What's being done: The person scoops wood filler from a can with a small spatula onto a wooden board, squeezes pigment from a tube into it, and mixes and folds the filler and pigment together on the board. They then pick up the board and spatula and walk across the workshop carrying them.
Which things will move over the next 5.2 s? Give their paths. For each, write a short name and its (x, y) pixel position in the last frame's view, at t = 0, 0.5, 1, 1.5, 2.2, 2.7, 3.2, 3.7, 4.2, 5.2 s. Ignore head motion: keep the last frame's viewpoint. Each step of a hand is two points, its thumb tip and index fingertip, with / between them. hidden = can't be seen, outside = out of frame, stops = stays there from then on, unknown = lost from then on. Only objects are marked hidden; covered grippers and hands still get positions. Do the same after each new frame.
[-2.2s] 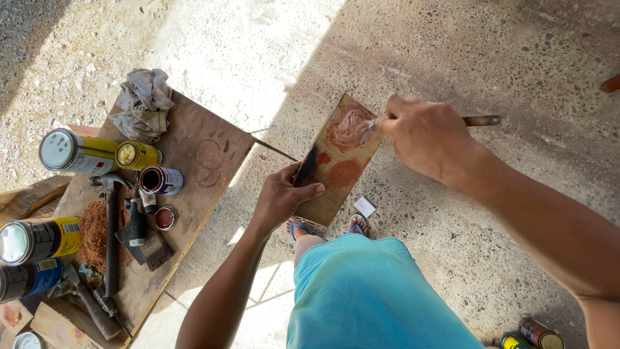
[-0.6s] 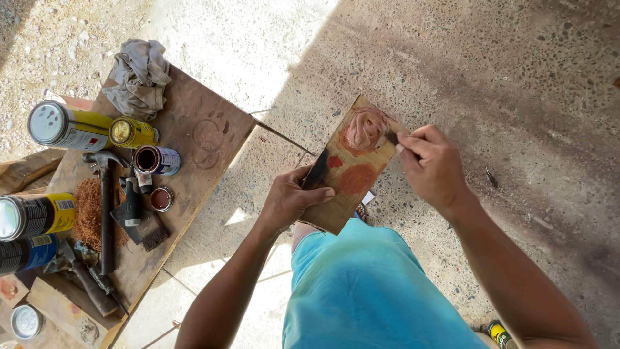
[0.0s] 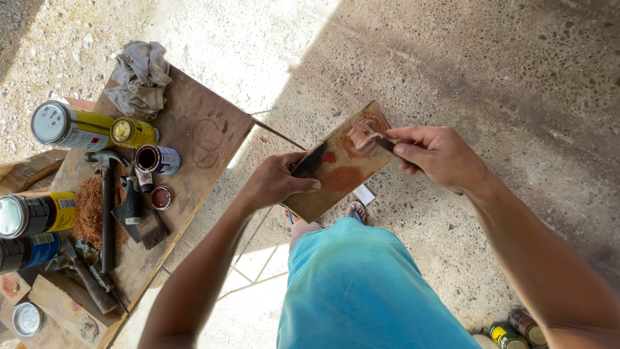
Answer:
small wooden mixing board: (339, 163) (327, 167) (332, 155) (332, 159) (293, 162) (189, 166) (123, 169) (100, 181) (77, 207) (102, 184)
slim metal spatula: (399, 151) (434, 94) (407, 142) (394, 147) (366, 131) (245, 83) (158, 78) (107, 110) (145, 104) (135, 66)
left hand: (317, 188)/(315, 160) (294, 175)/(313, 140) (305, 177)/(308, 146) (311, 183)/(310, 159) (287, 193)/(287, 167) (195, 200)/(199, 171) (138, 202)/(145, 181) (110, 216)/(122, 186) (87, 236)/(100, 198) (107, 218)/(117, 186)
right hand: (401, 153)/(390, 144) (405, 132)/(388, 132) (401, 143)/(396, 135) (391, 146)/(384, 133) (330, 140)/(324, 139) (233, 109)/(220, 113) (151, 101)/(141, 110) (113, 124)/(100, 127) (152, 116)/(142, 118) (132, 101)/(132, 100)

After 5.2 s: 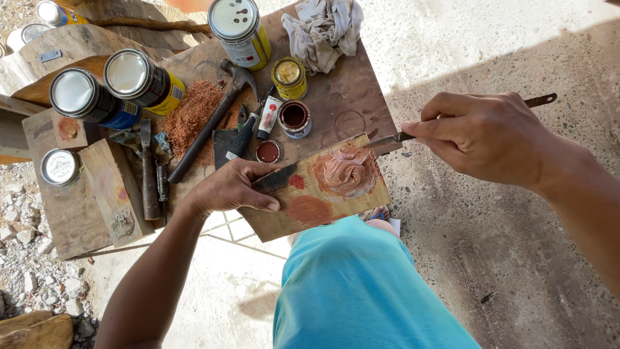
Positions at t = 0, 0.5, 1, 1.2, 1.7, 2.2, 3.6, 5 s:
small wooden mixing board: (314, 188) (311, 182) (333, 158) (347, 138) (344, 129) stops
slim metal spatula: (460, 123) (441, 147) (440, 117) (446, 158) (424, 144) (322, 118) (396, 95) (411, 100)
small open can of dark red stain: (294, 119) (294, 119) (294, 119) (294, 119) (294, 119) (307, 135) (316, 102) (310, 107)
left hand: (277, 207)/(289, 170) (279, 202)/(290, 167) (315, 183)/(311, 174) (339, 157)/(333, 147) (309, 135)/(268, 102) (310, 149)/(290, 110) (326, 118)/(309, 75) (321, 123)/(298, 85)
right hand: (419, 145)/(410, 137) (406, 155)/(393, 147) (433, 125)/(427, 111) (443, 145)/(437, 137) (402, 144)/(402, 136) (302, 126)/(304, 120) (385, 92)/(387, 89) (396, 90)/(397, 90)

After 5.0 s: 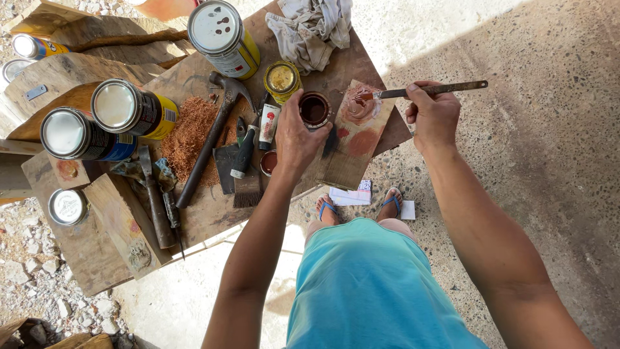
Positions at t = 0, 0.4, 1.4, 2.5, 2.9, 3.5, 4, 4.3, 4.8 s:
small wooden mixing board: (356, 134) (356, 134) (348, 160) stops
slim metal spatula: (426, 91) (395, 120) (407, 147) (409, 156) (404, 162) (413, 152) (404, 163) (397, 177) (410, 158)
small open can of dark red stain: (314, 111) (302, 122) stops
left hand: (329, 128)/(299, 91) (350, 167)/(314, 132) (348, 214)/(310, 160) stops
right hand: (408, 83)/(409, 82) (390, 117)/(380, 112) (390, 142)/(382, 137) (387, 151)/(376, 149) (381, 150)/(375, 146) (384, 144)/(382, 142) (379, 154)/(377, 153) (372, 160)/(376, 153) (384, 153)/(380, 151)

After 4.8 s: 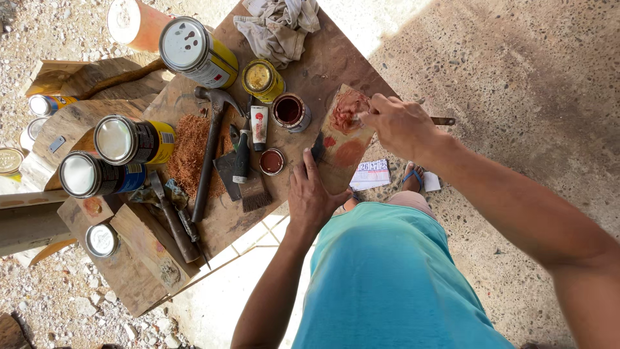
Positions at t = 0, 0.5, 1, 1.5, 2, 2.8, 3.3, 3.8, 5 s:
small wooden mixing board: (344, 139) (342, 140) (344, 140) (355, 133) (430, 139) (553, 131) (561, 120) (602, 124) (544, 132)
slim metal spatula: (404, 119) (409, 112) (397, 119) (425, 97) (612, 60) outside (595, 128) outside (594, 136)
left hand: (351, 195)/(303, 150) (349, 196)/(302, 150) (355, 196)/(306, 151) (371, 182)/(309, 146) (424, 186)/(387, 157) (530, 183)/(490, 138) (556, 161)/(502, 138) (561, 160)/(544, 100) (536, 165)/(489, 140)
right hand: (375, 121)/(372, 120) (374, 124)/(365, 118) (371, 116)/(372, 116) (393, 110)/(382, 109) (560, 90)/(543, 83) outside (592, 129)/(585, 113) outside (596, 140)/(590, 124)

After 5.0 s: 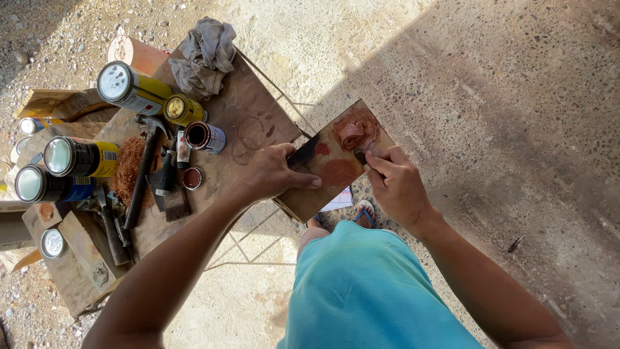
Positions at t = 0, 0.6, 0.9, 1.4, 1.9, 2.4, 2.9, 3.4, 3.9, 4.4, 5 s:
small wooden mixing board: (334, 160) (335, 161) (335, 154) (330, 150) (326, 147) (325, 146) (331, 160) (335, 164) (346, 161) (319, 164) (318, 159)
slim metal spatula: (369, 165) (444, 134) (419, 144) (431, 117) (414, 119) (421, 109) (433, 111) (409, 125) (368, 169) (414, 129) (452, 119)
left hand: (317, 186)/(301, 165) (317, 187)/(303, 164) (318, 188)/(303, 164) (317, 183)/(301, 160) (314, 182)/(295, 158) (312, 180)/(293, 156) (309, 200)/(298, 167) (316, 198)/(304, 171) (333, 189)/(314, 172) (291, 182)/(291, 144) (285, 180)/(288, 139)
right hand: (368, 168)/(368, 155) (411, 150)/(398, 133) (386, 152)/(373, 145) (390, 127)/(381, 115) (372, 126)/(368, 119) (376, 122)/(372, 111) (393, 118)/(387, 122) (405, 127)/(401, 118) (365, 170)/(365, 157) (415, 141)/(400, 140) (411, 127)/(404, 122)

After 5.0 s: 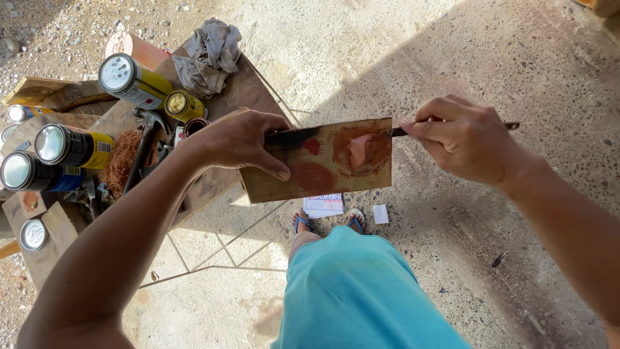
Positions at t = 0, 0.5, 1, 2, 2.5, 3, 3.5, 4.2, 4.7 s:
small wooden mixing board: (318, 160) (327, 167) (324, 168) (305, 185) (293, 176) (291, 187) (248, 197) (180, 218) (167, 213)
slim metal spatula: (446, 129) (370, 178) (416, 151) (384, 125) (371, 130) (366, 136) (301, 153) (245, 183) (217, 195)
left hand: (285, 177)/(290, 140) (306, 189)/(303, 166) (304, 195)/(296, 165) (281, 212)/(278, 181) (271, 206)/(268, 179) (269, 215)/(266, 187) (216, 220)/(226, 193) (144, 232)/(165, 200) (128, 227)/(153, 200)
right hand: (407, 134)/(401, 129) (370, 185)/(367, 175) (389, 158)/(377, 149) (355, 139)/(345, 131) (344, 133)/(344, 130) (339, 148)/(332, 144) (296, 166)/(285, 162) (247, 191)/(235, 190) (219, 205)/(205, 203)

